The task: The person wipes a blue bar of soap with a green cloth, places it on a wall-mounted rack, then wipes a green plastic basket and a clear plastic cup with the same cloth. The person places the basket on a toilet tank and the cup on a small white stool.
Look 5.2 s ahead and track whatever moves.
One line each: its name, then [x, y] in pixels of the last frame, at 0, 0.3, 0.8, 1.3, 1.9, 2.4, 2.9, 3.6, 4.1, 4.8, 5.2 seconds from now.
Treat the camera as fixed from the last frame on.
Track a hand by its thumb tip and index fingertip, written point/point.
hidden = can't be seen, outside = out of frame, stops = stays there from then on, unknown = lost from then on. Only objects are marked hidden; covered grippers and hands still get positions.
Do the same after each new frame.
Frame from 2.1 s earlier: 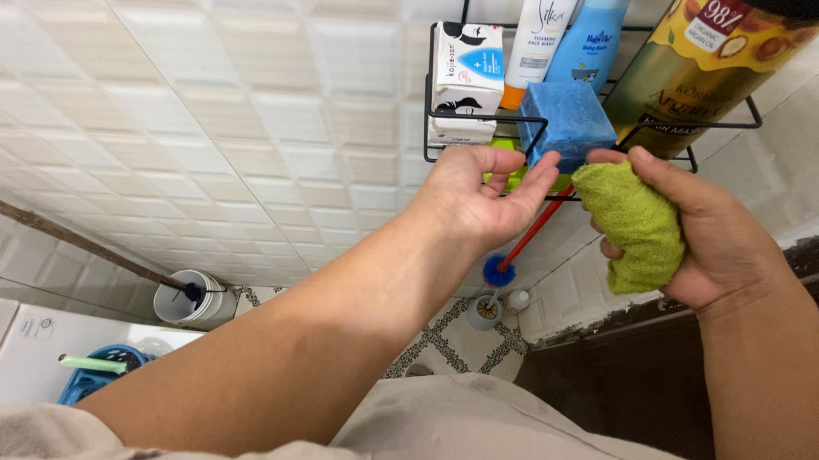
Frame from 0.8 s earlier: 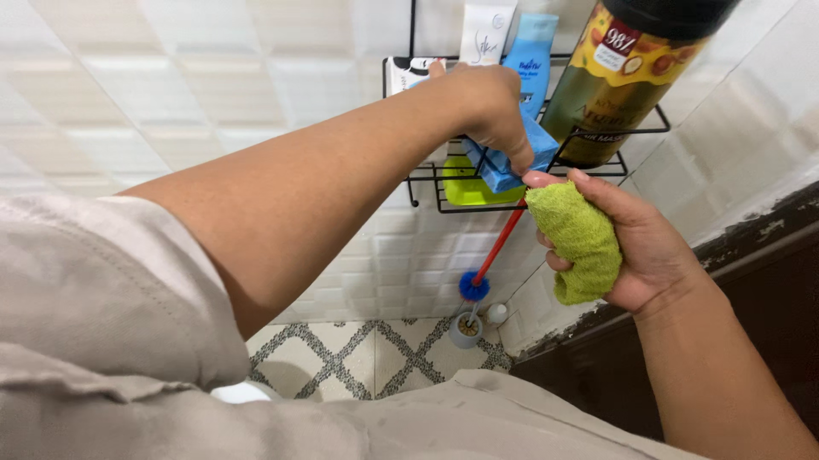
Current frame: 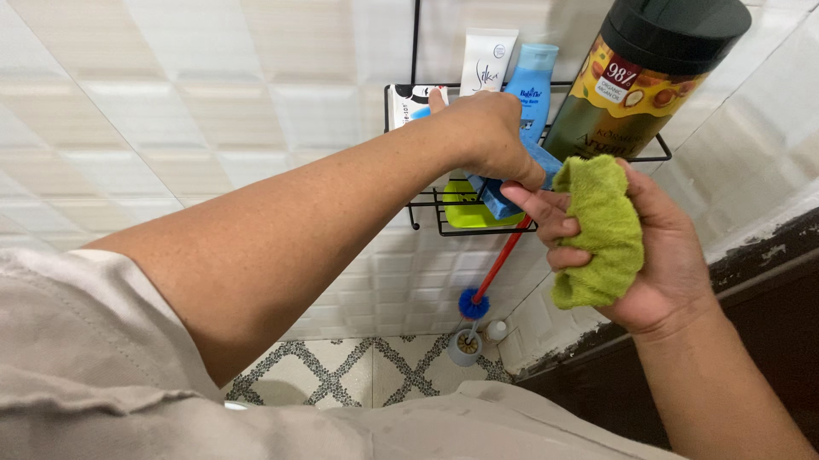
blue soap bar: [518, 179] [535, 175] [535, 173] [472, 198] hidden hidden hidden hidden hidden hidden hidden
green cloth: [600, 233] [583, 272] [560, 266] [365, 298] [199, 379] outside outside outside [353, 361] [327, 408] [235, 450]
green plastic basket: hidden hidden hidden outside outside outside outside outside [43, 446] outside outside
left hand: [532, 187]/[494, 165] [527, 205]/[499, 158] [528, 202]/[512, 131] [371, 324]/[371, 285] outside outside outside outside outside outside outside
right hand: [623, 164]/[557, 170] [577, 202]/[535, 215] [564, 198]/[511, 212] [378, 267]/[348, 280] [183, 346]/[186, 345] [91, 420]/outside outside [4, 453]/outside [306, 344]/[324, 330] [310, 413]/[335, 394] [236, 451]/[265, 412]

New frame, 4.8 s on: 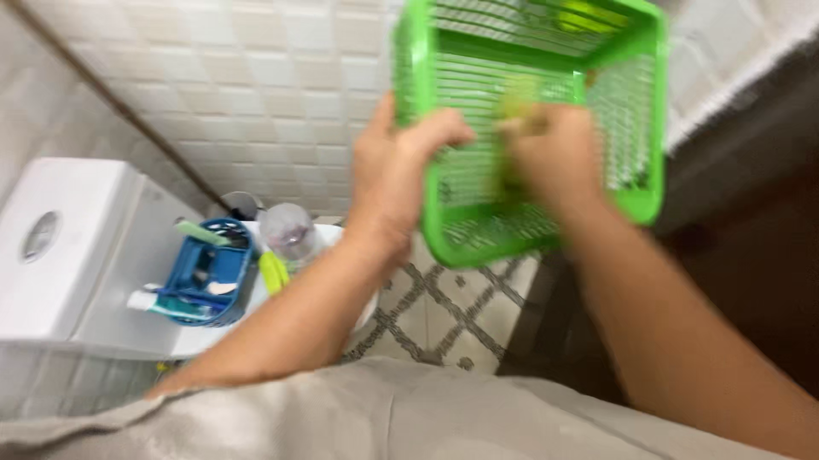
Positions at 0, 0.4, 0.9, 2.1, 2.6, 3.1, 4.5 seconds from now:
green cloth: [514, 128] [458, 146] [415, 119] [393, 206] [388, 217] [455, 235] [457, 185]
green plastic basket: [531, 128] [502, 128] [530, 159] [467, 141] [455, 150] [427, 152] [506, 117]
left hand: [458, 126]/[449, 101] [402, 124]/[410, 113] [418, 145]/[423, 154] [381, 129]/[388, 85] [384, 123]/[392, 88] outside [424, 131]/[403, 133]
right hand: [506, 126]/[516, 123] [468, 137]/[486, 111] [419, 127]/[421, 95] [386, 222]/[390, 212] [366, 232]/[370, 206] [449, 257]/[458, 236] [396, 222]/[399, 209]

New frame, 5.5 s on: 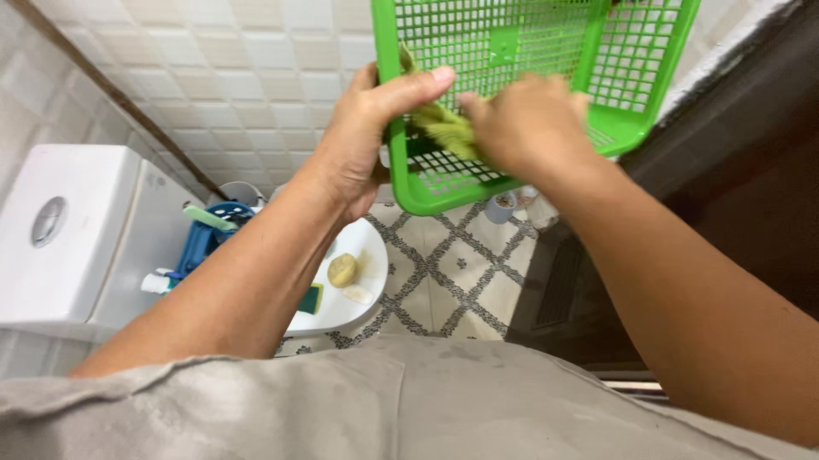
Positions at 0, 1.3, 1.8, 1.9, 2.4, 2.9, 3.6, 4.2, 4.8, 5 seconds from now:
green cloth: [445, 130] [475, 184] [404, 141] [442, 161] [394, 198] [391, 200] [563, 69] [501, 91] [520, 96] [551, 161]
green plastic basket: [525, 77] [462, 100] [436, 73] [444, 89] [471, 105] [462, 116] [438, 123] [407, 134] [422, 157] [427, 157]
left hand: [440, 78]/[438, 68] [366, 71]/[370, 74] [383, 64]/[417, 91] [384, 54]/[422, 80] [402, 85]/[435, 100] [385, 100]/[418, 118] [298, 123]/[350, 125] [277, 67]/[320, 101] [311, 86]/[356, 128] [288, 84]/[336, 131]
right hand: [457, 120]/[477, 115] [478, 227]/[483, 182] [391, 188]/[428, 172] [448, 168]/[483, 159] [408, 217]/[388, 212] [390, 201]/[414, 211] [615, 22]/[564, 43] [535, 77]/[524, 91] [435, 96]/[427, 59] [560, 114]/[549, 106]

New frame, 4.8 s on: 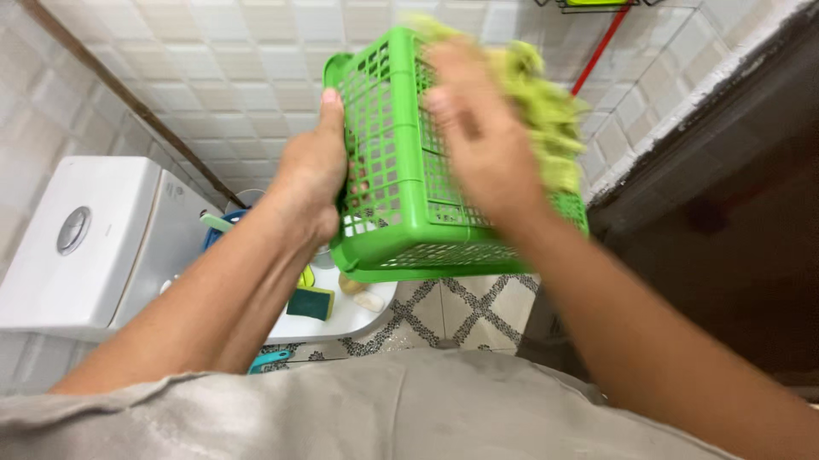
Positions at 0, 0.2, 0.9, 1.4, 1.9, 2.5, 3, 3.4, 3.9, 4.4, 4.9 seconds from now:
green cloth: [535, 109] [564, 171] [491, 122] [530, 147] [555, 170] [553, 116] [336, 57] [329, 65] [481, 72] [294, 72] [435, 94]
green plastic basket: [435, 166] [440, 167] [441, 198] [427, 168] [430, 170] [399, 171] [353, 171] [337, 210] [368, 156] [342, 153] [351, 139]
left hand: [328, 95]/[371, 137] [306, 94]/[351, 139] [384, 108]/[399, 157] [383, 91]/[368, 167] [366, 84]/[357, 173] [215, 76]/[273, 143] [251, 11]/[302, 104] [303, 59]/[292, 100] [222, 74]/[267, 106] [227, 15]/[252, 40] [194, 10]/[234, 107]
right hand: [450, 108]/[443, 70] [574, 125]/[563, 116] [509, 88]/[490, 96] [548, 106]/[528, 97] [543, 109]/[541, 133] [559, 96]/[531, 106] [355, 14]/[365, 10] [403, 49]/[368, 25] [501, 45]/[480, 48] outside/[328, 9] [462, 13]/[443, 46]

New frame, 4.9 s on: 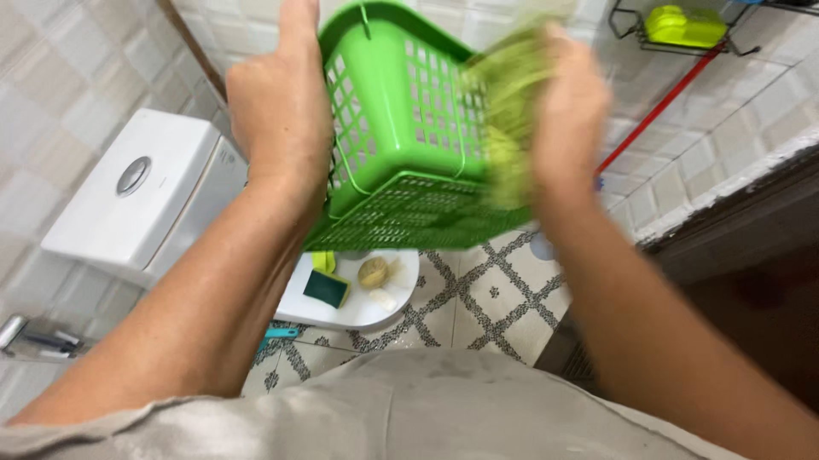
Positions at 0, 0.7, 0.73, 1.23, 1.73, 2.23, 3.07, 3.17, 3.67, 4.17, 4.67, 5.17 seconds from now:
green cloth: [509, 109] [368, 79] [389, 75] [653, 71] [520, 70] [364, 68] [426, 15] [426, 3] [615, 86] [420, 80] [552, 192] [547, 37]
green plastic basket: [416, 141] [383, 182] [388, 170] [430, 153] [451, 185] [418, 195] [468, 177] [450, 157] [453, 158] [445, 120] [400, 141] [370, 133]
left hand: outside/[308, 90] [278, 58]/[302, 112] [272, 56]/[299, 105] [237, 96]/[286, 103] [328, 2]/[374, 59] [327, 17]/[344, 74] [394, 65]/[391, 124] [378, 42]/[383, 116] [274, 88]/[315, 125] [268, 93]/[345, 97] [200, 151]/[294, 145] [199, 188]/[288, 180]
right hand: [558, 31]/[529, 60] [407, 97]/[390, 72] [425, 89]/[407, 63] [615, 45]/[599, 38] unknown

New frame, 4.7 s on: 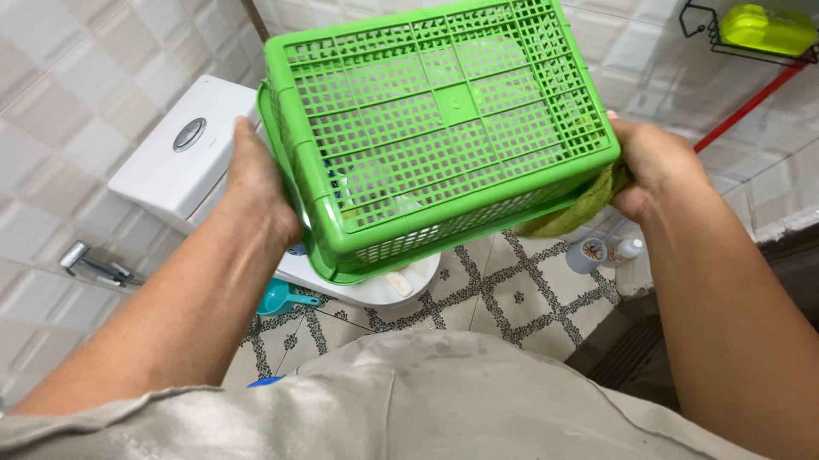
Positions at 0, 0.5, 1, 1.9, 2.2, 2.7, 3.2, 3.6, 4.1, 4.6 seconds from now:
green cloth: [582, 204] [597, 41] [587, 6] [369, 124] [268, 135] [347, 151] [419, 209] [424, 220] [461, 209] [486, 242]
green plastic basket: [435, 134] [406, 122] [392, 155] [315, 131] [321, 143] [184, 138] [172, 145] [167, 149] stops
left hand: [240, 120]/[328, 125] [234, 154]/[317, 158] [272, 173]/[308, 164] [219, 157]/[236, 145] [203, 157]/[236, 159] [136, 180]/[161, 182] [127, 177]/[157, 197] [180, 258]/[195, 281] [375, 223]/[355, 168] [374, 223]/[384, 167]
right hand: [606, 108]/[583, 115] outside outside [347, 102]/[359, 96] [272, 98]/[270, 105] [352, 111]/[350, 115] [437, 164]/[430, 174] [437, 162]/[434, 181] [505, 179]/[467, 173] [530, 205]/[477, 206]

